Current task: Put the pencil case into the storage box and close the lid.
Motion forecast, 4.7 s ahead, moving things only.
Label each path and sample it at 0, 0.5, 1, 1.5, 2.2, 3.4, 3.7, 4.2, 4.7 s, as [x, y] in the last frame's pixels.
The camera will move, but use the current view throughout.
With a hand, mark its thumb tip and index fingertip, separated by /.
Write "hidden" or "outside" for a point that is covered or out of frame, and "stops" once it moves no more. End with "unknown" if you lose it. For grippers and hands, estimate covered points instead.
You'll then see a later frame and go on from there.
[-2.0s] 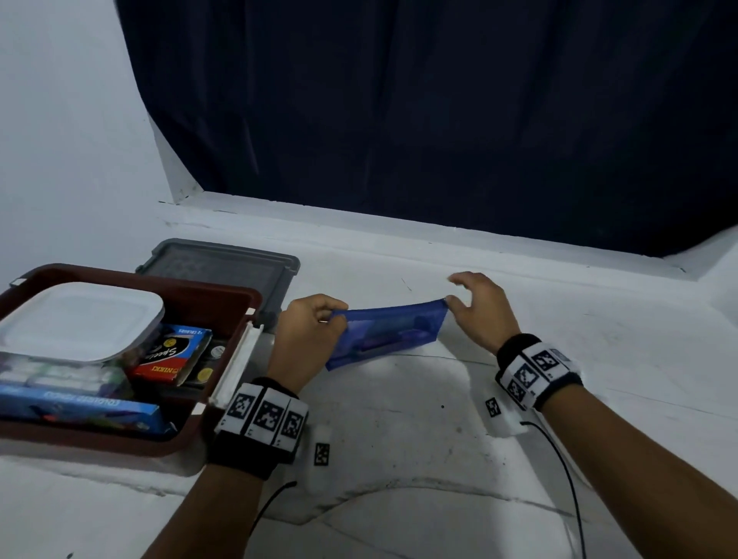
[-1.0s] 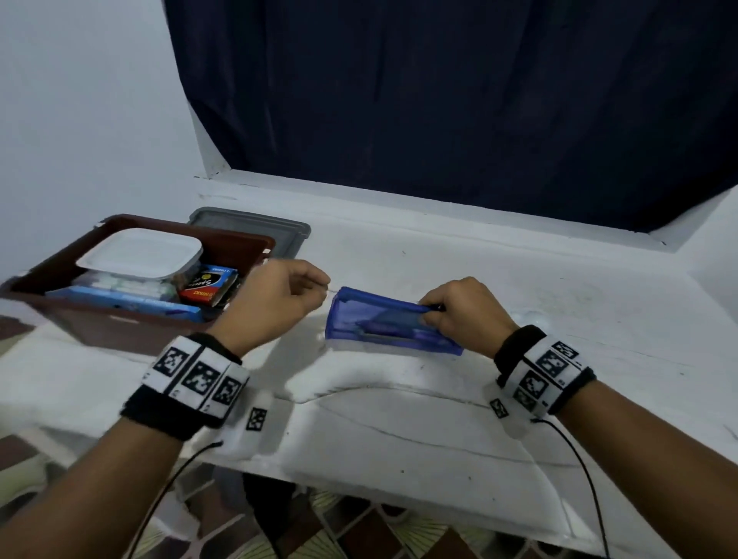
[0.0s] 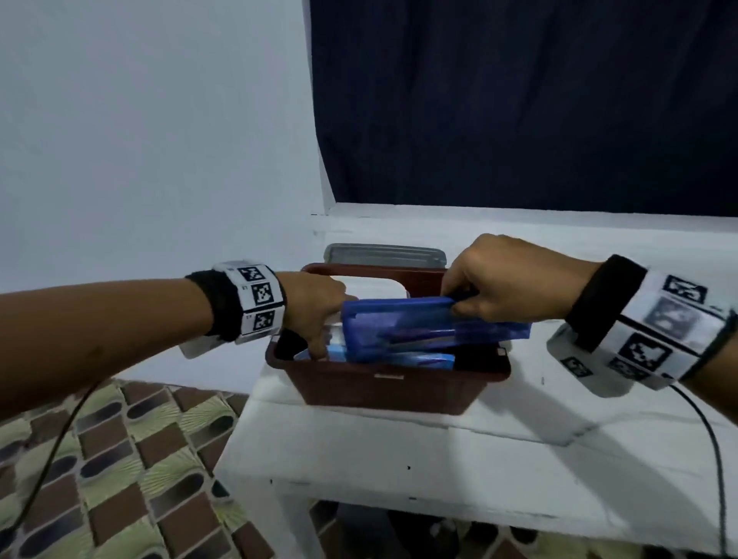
translucent blue pencil case: [429, 327] [389, 346] [381, 343] [357, 349] [363, 351] hidden hidden hidden hidden
left hand: [328, 360]/[346, 322] [331, 329]/[331, 318] [329, 302]/[332, 312] [328, 332]/[324, 311] [324, 340]/[322, 309] [336, 312]/[343, 313] [343, 332]/[335, 320] [364, 319]/[355, 316] [560, 296]/[550, 295]
right hand: [455, 307]/[463, 309] [413, 335]/[424, 333] [399, 333]/[408, 335] [370, 349]/[369, 352] [384, 358]/[374, 350] [409, 358]/[416, 353] [410, 356]/[402, 357] [414, 342]/[419, 348] [641, 374]/[642, 389]

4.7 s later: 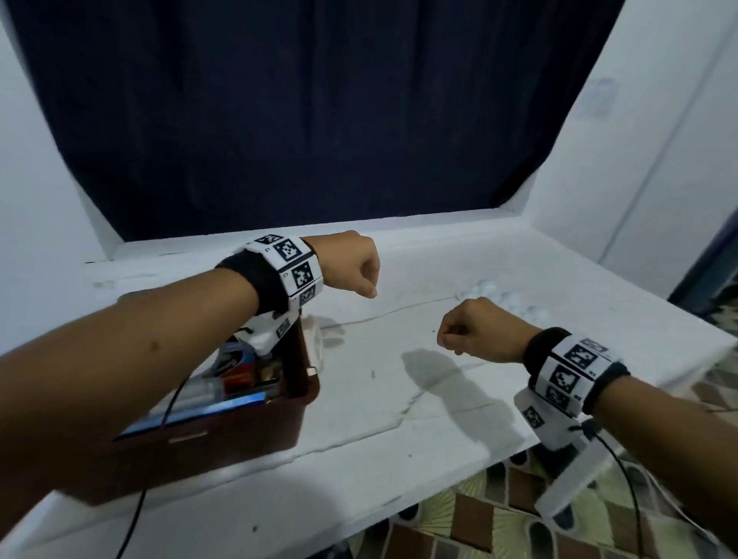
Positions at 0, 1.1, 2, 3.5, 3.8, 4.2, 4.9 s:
white paint palette: [505, 302] [518, 305] [469, 254] [164, 361] [169, 358] [169, 358] [201, 352]
brown plastic storage box: [196, 421] [196, 421] [196, 421] [196, 421] [208, 388] [239, 381] [255, 378]
left hand: [376, 292]/[368, 293] [466, 331]/[454, 309] [408, 252]/[401, 251] [89, 352]/[87, 326] [88, 355]/[89, 336] [112, 355]/[104, 333] [128, 352]/[124, 333]
right hand: [444, 339]/[447, 350] [539, 319]/[550, 304] [494, 255]/[492, 246] [196, 354]/[176, 323] [300, 312]/[305, 301] [318, 308]/[311, 295] [241, 375]/[219, 347]

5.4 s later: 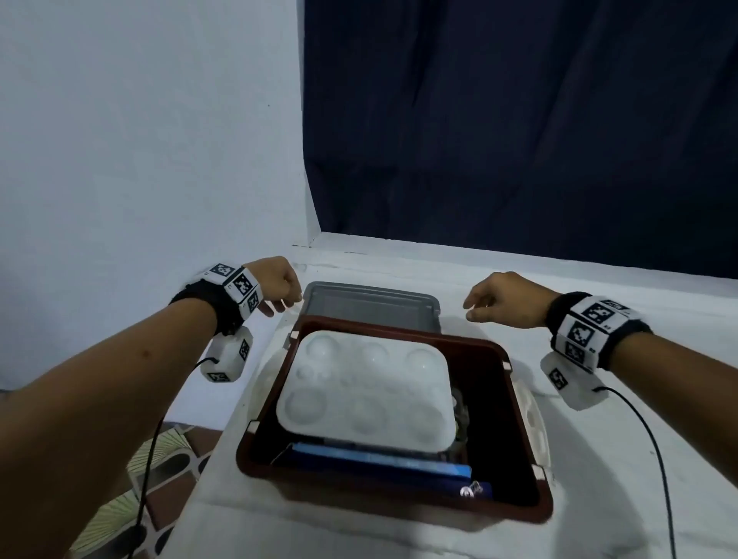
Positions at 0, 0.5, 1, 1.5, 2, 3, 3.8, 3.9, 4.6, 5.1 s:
gray plastic box lid: [370, 310] [369, 314] [385, 274] [397, 264] [394, 394] [399, 404] [406, 403] stops
left hand: [297, 298]/[298, 303] [309, 309]/[299, 303] [318, 262]/[314, 261] [300, 251]/[297, 252] [279, 376]/[272, 374] [494, 418]/[475, 356] [502, 442]/[498, 369] [499, 440]/[498, 366] [498, 438]/[487, 366] [497, 442]/[487, 377]
right hand: [465, 316]/[466, 312] [427, 319]/[445, 322] [448, 274]/[457, 273] [486, 273]/[496, 283] [510, 406]/[512, 408] [547, 414]/[545, 423] [537, 412]/[531, 410] [539, 410]/[531, 407] [506, 401]/[518, 411] [502, 397]/[519, 410]

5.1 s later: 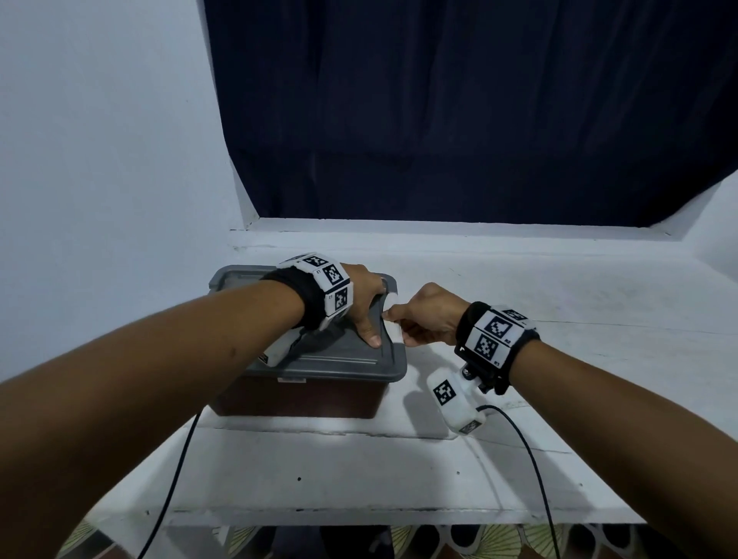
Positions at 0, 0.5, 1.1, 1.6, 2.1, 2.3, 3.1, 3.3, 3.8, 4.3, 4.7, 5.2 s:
gray plastic box lid: [309, 331] [303, 321] [279, 319] [274, 322] [280, 322] [275, 320] [294, 320] [296, 323] [476, 331] [596, 358] [588, 347] [536, 277]
brown plastic storage box: [302, 385] [302, 385] [302, 385] [302, 385] [302, 385] [302, 385] [308, 382] [309, 388] [470, 397] [578, 426] [570, 413] [525, 332]
left hand: [379, 348]/[378, 305] [238, 287]/[233, 275] [187, 322]/[199, 336] [192, 312]/[194, 326] [212, 312]/[212, 325] [209, 309]/[210, 323] [205, 310]/[192, 323] [205, 311]/[185, 326] [381, 314]/[366, 326] [498, 346]/[487, 360] [492, 338]/[479, 356] [459, 273]/[453, 279]
right hand: [385, 316]/[399, 324] [323, 276]/[333, 254] [207, 335]/[224, 307] [208, 341]/[231, 322] [209, 342]/[233, 320] [206, 339]/[229, 323] [382, 311]/[398, 330] [387, 318]/[407, 325] [578, 336]/[617, 345] [690, 354]/outside [675, 342]/[731, 350] [605, 273]/[630, 275]

